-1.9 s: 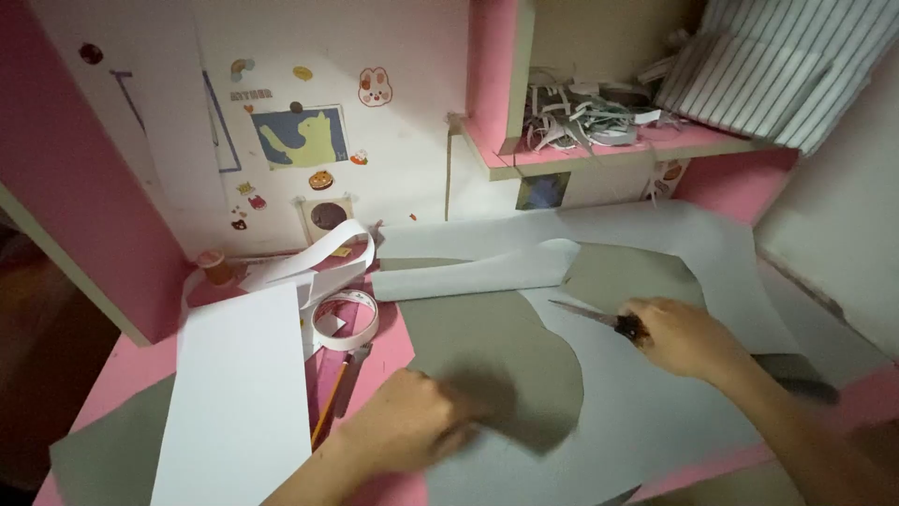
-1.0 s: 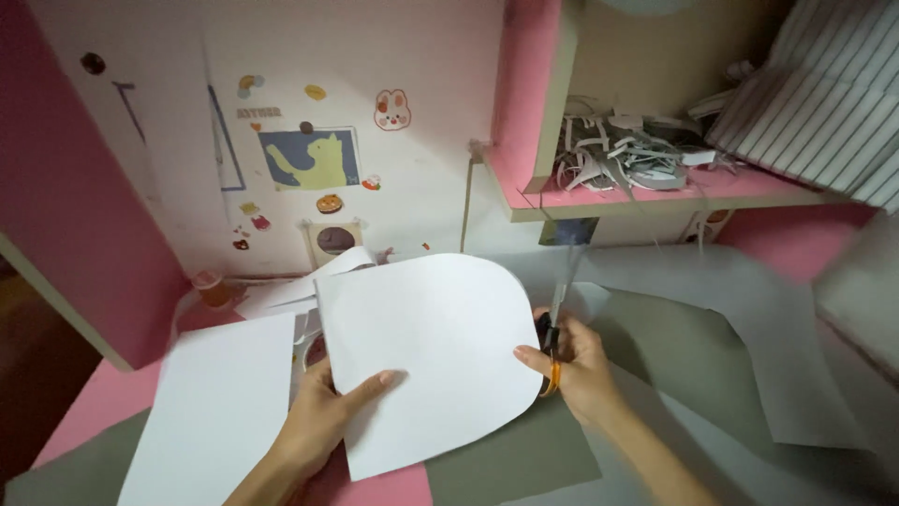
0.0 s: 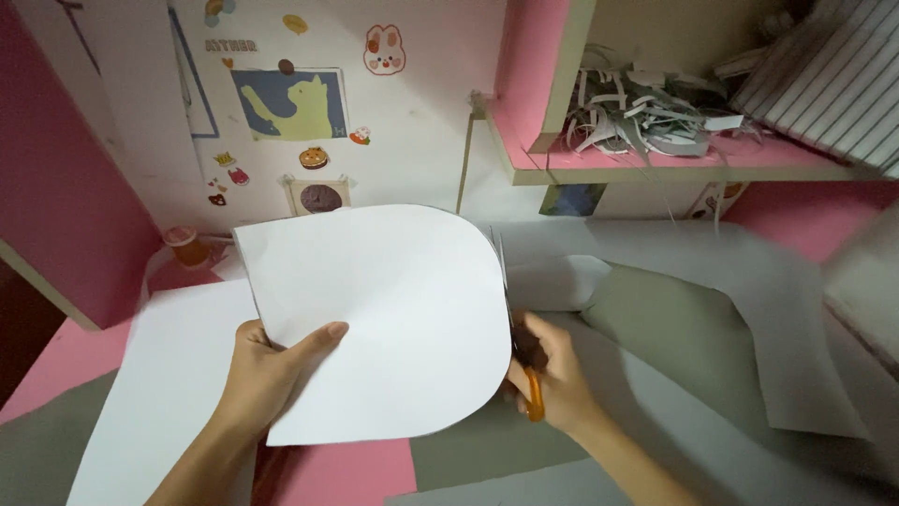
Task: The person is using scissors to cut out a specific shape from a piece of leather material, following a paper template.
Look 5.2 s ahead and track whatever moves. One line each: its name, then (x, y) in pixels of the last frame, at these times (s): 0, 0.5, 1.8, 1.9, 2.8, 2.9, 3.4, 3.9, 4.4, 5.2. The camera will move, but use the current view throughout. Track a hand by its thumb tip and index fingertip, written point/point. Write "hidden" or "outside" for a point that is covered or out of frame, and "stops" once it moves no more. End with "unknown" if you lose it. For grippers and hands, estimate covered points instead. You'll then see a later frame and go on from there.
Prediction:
orange-handled scissors: (517, 340) (517, 346) (517, 338) (517, 338) (503, 336) (504, 337) (504, 335) (498, 341) stops
rounded white paper template with grey leather backing: (377, 323) (379, 325) (376, 325) (375, 324) (361, 321) (360, 323) (362, 328) (349, 327) (357, 338) (344, 337)
left hand: (344, 325)/(337, 339) (344, 327)/(330, 345) (340, 328)/(335, 333) (338, 328)/(330, 336) (320, 323)/(317, 318) (319, 323)/(316, 321) (322, 328)/(321, 321) (310, 326)/(309, 323) (315, 334)/(309, 326) (302, 335)/(306, 320)
right hand: (488, 350)/(489, 346) (491, 347)/(486, 351) (491, 346)/(486, 349) (490, 346)/(483, 350) (486, 354)/(492, 373) (482, 355)/(486, 364) (491, 359)/(487, 364) (495, 369)/(507, 387) (482, 365)/(488, 374) (488, 372)/(502, 385)

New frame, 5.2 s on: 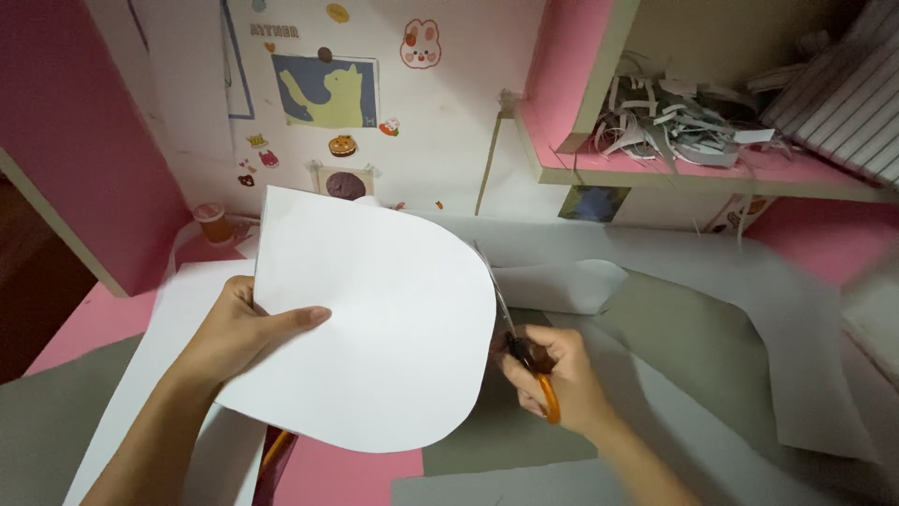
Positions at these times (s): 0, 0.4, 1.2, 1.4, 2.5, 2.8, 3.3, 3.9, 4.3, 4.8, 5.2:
orange-handled scissors: (513, 337) (517, 341) (513, 339) (513, 339) (514, 344) (511, 349) (511, 350) (509, 353) stops
rounded white paper template with grey leather backing: (365, 320) (371, 328) (369, 331) (367, 329) (369, 338) (360, 340) (365, 346) (359, 347) (354, 348) (361, 357) (361, 359)
left hand: (326, 314)/(330, 301) (332, 321)/(331, 308) (331, 323)/(330, 314) (330, 321)/(329, 312) (337, 331)/(330, 323) (328, 333)/(322, 326) (331, 337)/(328, 325) (333, 339)/(324, 332) (330, 339)/(321, 330) (334, 350)/(327, 344) (334, 349)/(325, 340)
right hand: (503, 366)/(516, 379) (496, 363)/(507, 375) (499, 361)/(518, 382) (510, 368)/(525, 384) (501, 368)/(518, 380) (505, 372)/(506, 383) (498, 378)/(508, 386) stops

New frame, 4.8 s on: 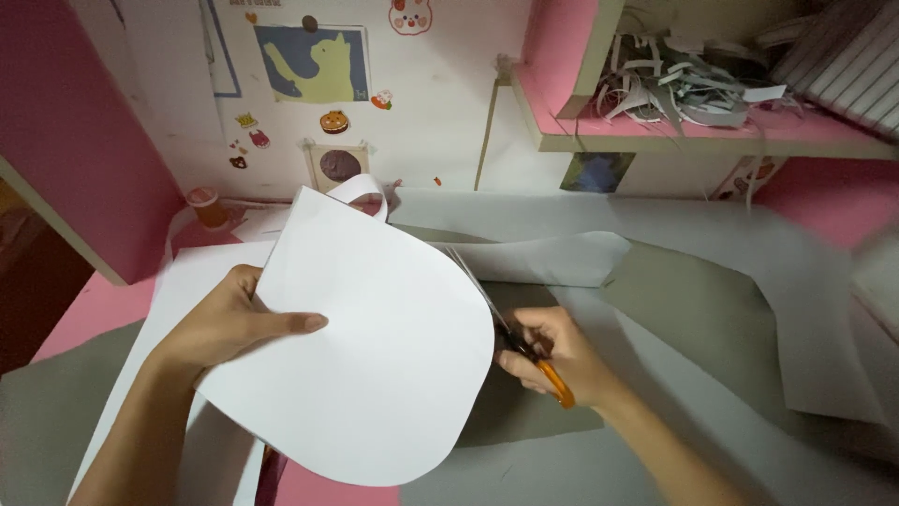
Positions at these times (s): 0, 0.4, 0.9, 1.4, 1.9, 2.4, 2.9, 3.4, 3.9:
right hand: (499, 359)/(514, 364) (501, 359)/(506, 361) (509, 360)/(500, 365) (495, 363)/(507, 366) (497, 360)/(521, 363) (505, 358)/(509, 368) (495, 354)/(512, 365) (516, 353)/(493, 363) (499, 361)/(510, 353)

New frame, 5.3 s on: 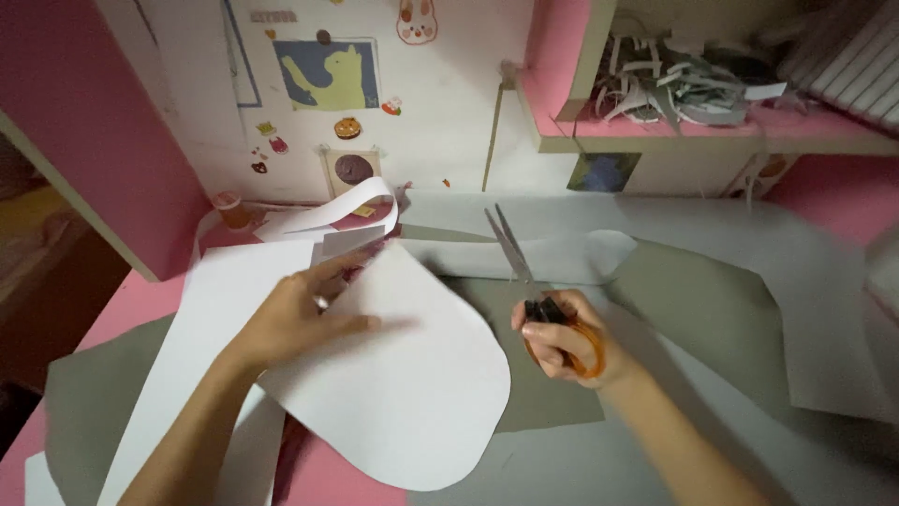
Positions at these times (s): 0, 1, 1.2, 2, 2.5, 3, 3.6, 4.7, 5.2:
orange-handled scissors: (535, 298) (545, 287) (565, 274) (553, 283) (577, 286) (543, 281) (540, 282) (517, 309) (509, 315)
rounded white paper template with grey leather backing: (398, 368) (424, 384) (424, 384) (424, 384) (424, 384) (424, 384) (424, 384) (423, 396) (412, 409)
left hand: (374, 327)/(366, 261) (513, 350)/(513, 347) (501, 275)/(490, 249) (513, 181)/(506, 178) (614, 16)/outside (552, 189)/(539, 183) (376, 283)/(359, 255) (409, 327)/(395, 338) (385, 323)/(378, 326)
right hand: (525, 329)/(516, 324) (533, 306)/(518, 300) (570, 297)/(532, 299) (566, 291)/(542, 319) (577, 293)/(551, 319) (514, 292)/(522, 277) (515, 299)/(524, 288) (488, 343)/(491, 322) (492, 339)/(489, 329)

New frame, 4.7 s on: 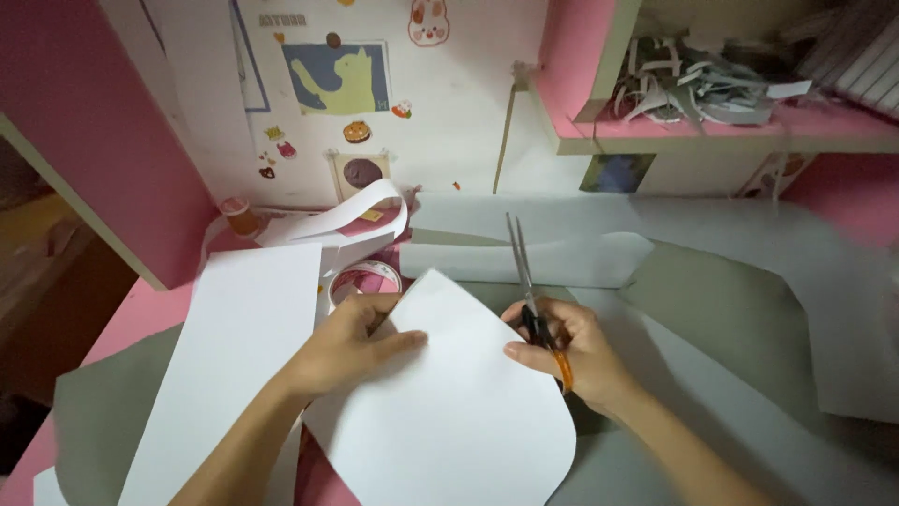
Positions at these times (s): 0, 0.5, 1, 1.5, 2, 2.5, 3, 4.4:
orange-handled scissors: (534, 315) (526, 322) (526, 371) (536, 394) (536, 397) (538, 388) (532, 389) (513, 375)
rounded white paper template with grey leather backing: (440, 408) (429, 421) (406, 418) (406, 416) (408, 425) (410, 427) (415, 437) (418, 446)
left hand: (424, 336)/(410, 347) (398, 331)/(391, 335) (400, 323)/(321, 324) (401, 322)/(326, 326) (408, 333)/(347, 347) (409, 332)/(354, 347) (417, 344)/(339, 333) (429, 354)/(354, 347)
right hand: (505, 350)/(507, 329) (509, 347)/(505, 336) (522, 387)/(536, 395) (484, 388)/(470, 373) (496, 393)/(473, 382) (498, 386)/(477, 369) (482, 392)/(476, 388) (471, 394)/(459, 371)

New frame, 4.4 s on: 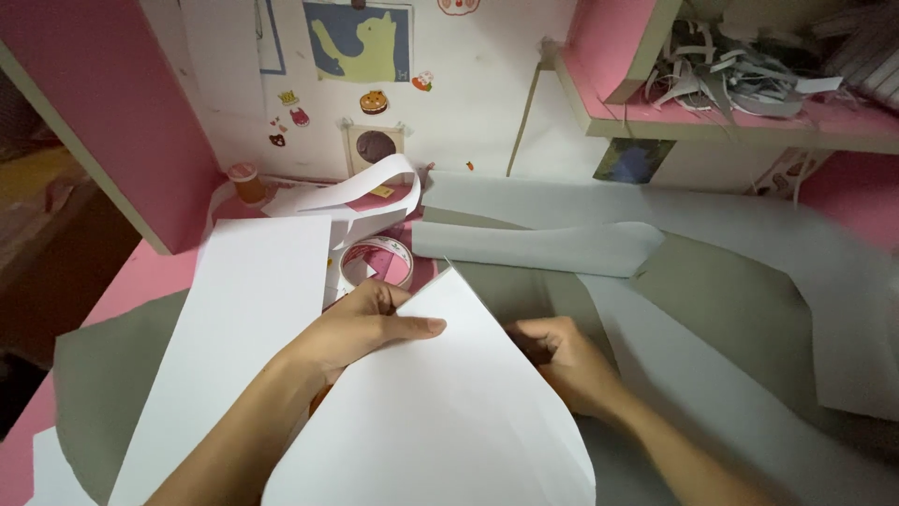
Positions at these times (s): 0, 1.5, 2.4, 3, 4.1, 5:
orange-handled scissors: (531, 354) (599, 267) (592, 281) (562, 284) (567, 294) (562, 292)
rounded white paper template with grey leather backing: (438, 419) (492, 371) (466, 274) (389, 178) (391, 185) (397, 191)
left hand: (451, 329)/(376, 318) (430, 306)/(430, 291) (377, 231)/(415, 235) (359, 224)/(354, 219) (347, 237)/(337, 210) (356, 230)/(349, 218)
right hand: (488, 372)/(476, 348) (558, 282)/(575, 271) (544, 286)/(559, 273) (548, 305)/(538, 299) (552, 318)/(540, 311) (545, 310)/(536, 302)

